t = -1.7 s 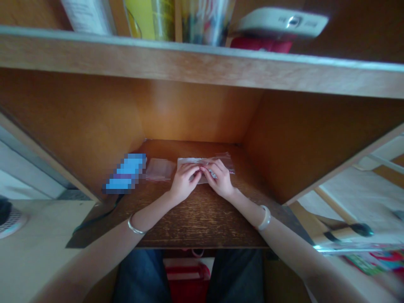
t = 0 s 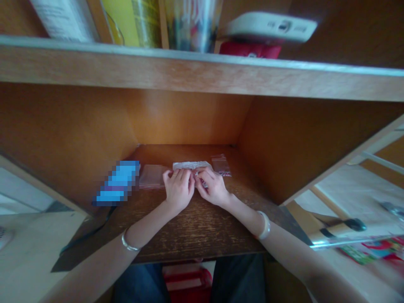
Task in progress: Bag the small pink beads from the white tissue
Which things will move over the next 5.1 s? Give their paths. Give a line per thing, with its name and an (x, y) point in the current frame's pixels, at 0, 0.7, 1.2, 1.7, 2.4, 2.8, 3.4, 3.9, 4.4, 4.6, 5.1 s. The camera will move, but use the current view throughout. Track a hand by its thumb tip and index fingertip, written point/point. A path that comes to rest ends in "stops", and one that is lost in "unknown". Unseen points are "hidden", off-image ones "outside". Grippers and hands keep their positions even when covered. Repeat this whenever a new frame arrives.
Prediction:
small clear zip bag: (196, 174) (196, 173) (197, 170) (195, 166) (197, 173) (200, 171) (198, 166) (202, 167) (200, 168) stops
left hand: (191, 176)/(191, 179) (190, 175)/(195, 170) (190, 176)/(196, 172) (189, 175)/(192, 160) (194, 176)/(199, 167) (194, 174)/(200, 169) (190, 174)/(191, 168) (189, 174)/(187, 166) (189, 176)/(191, 174) stops
right hand: (197, 180)/(195, 182) (198, 177)/(195, 176) (195, 180)/(195, 185) (195, 178)/(195, 184) (202, 164)/(195, 172) (208, 160)/(205, 164) (208, 162)/(207, 168) (213, 158)/(212, 162) (204, 168)/(204, 159) (208, 165)/(209, 154) (206, 163)/(205, 165)

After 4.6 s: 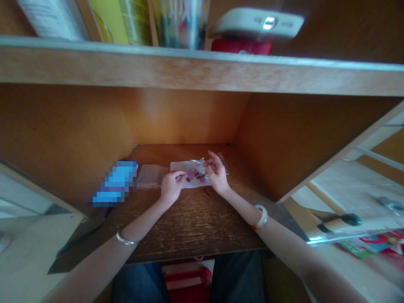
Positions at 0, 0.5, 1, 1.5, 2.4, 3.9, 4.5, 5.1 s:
small clear zip bag: (197, 167) (195, 168) (194, 169) (194, 168) (197, 165) (189, 153) stops
right hand: (204, 164)/(206, 153) (203, 162)/(202, 163) (202, 164)/(201, 165) (203, 163)/(203, 164) (206, 161)/(206, 162) (202, 164)/(201, 165) (197, 168)/(197, 169) (197, 166)/(198, 169)

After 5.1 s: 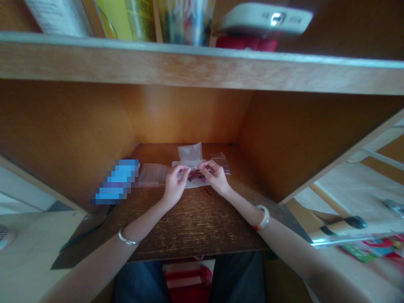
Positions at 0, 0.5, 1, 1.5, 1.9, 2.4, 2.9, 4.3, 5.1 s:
left hand: (189, 169)/(189, 170) (190, 170)/(191, 171) (191, 171)/(192, 173) (189, 169)/(190, 170) (190, 170)/(191, 171) (192, 172)/(193, 173) (191, 171)/(191, 172) (195, 172)/(196, 177) (195, 173)/(197, 178)
right hand: (199, 166)/(199, 168) (198, 168)/(198, 169) (196, 170)/(196, 172) (198, 168)/(196, 169) (197, 170)/(196, 171) (196, 171)/(195, 172) (196, 170)/(195, 173) (198, 169)/(199, 178) (197, 170)/(197, 181)

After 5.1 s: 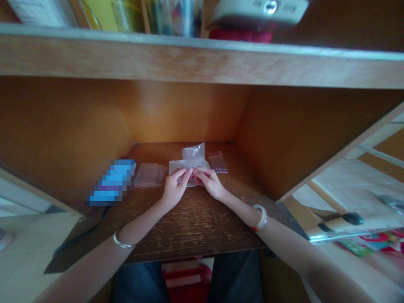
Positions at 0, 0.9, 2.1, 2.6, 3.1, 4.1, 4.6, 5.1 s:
small clear zip bag: (194, 156) (185, 152) (148, 174) (149, 173) (143, 173) stops
small clear zip bag: (218, 161) (218, 161) (218, 161) (218, 161) (218, 161) (212, 155) (195, 180) (193, 169)
left hand: (192, 172)/(194, 178) (182, 166)/(184, 175) (165, 177)/(161, 173) (169, 172)/(165, 169) (173, 167)/(167, 157) (184, 170)/(183, 155) (184, 172)/(185, 165) (194, 185)/(194, 161)
right hand: (194, 170)/(194, 181) (198, 168)/(199, 157) outside unknown

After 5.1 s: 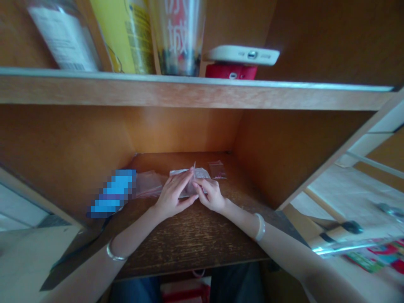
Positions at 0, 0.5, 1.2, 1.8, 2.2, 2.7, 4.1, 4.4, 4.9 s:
small clear zip bag: (193, 178) (196, 181) (200, 163) (195, 180) (193, 181) (195, 178) (191, 171) (191, 170) (199, 171)
left hand: (194, 194)/(194, 171) (181, 183)/(194, 177) (182, 177)/(181, 162) (189, 186)/(192, 184) (188, 186)/(191, 182) (187, 185)/(188, 187) (185, 182)/(186, 171) (184, 182)/(186, 170) (187, 184)/(189, 179)
right hand: (195, 186)/(190, 186) (195, 176)/(194, 181) (203, 173)/(199, 175) (192, 183)/(193, 185) (192, 186)/(190, 187) (192, 186)/(191, 188) (189, 187)/(189, 187) (193, 174)/(191, 174) (193, 176)/(192, 177)

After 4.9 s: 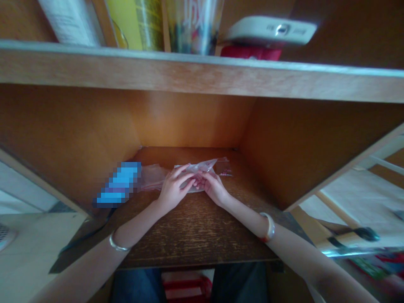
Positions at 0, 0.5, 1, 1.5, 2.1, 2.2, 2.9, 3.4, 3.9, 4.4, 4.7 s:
small clear zip bag: (205, 167) (211, 165) (205, 165) (192, 159) (193, 159) (193, 159) (199, 170) (190, 159) (192, 170) stops
left hand: (192, 180)/(195, 175) (192, 187)/(187, 176) (192, 186)/(189, 175) (190, 176)/(193, 174) (190, 174)/(191, 173) (189, 174)/(190, 173) (191, 177)/(192, 181) (187, 173)/(187, 173) stops
right hand: (199, 172)/(198, 172) (200, 172)/(208, 172) (197, 177)/(203, 170) (197, 175)/(200, 165) (199, 172)/(199, 174) (197, 173)/(198, 176) (214, 164)/(212, 168) (198, 173)/(198, 176) stops

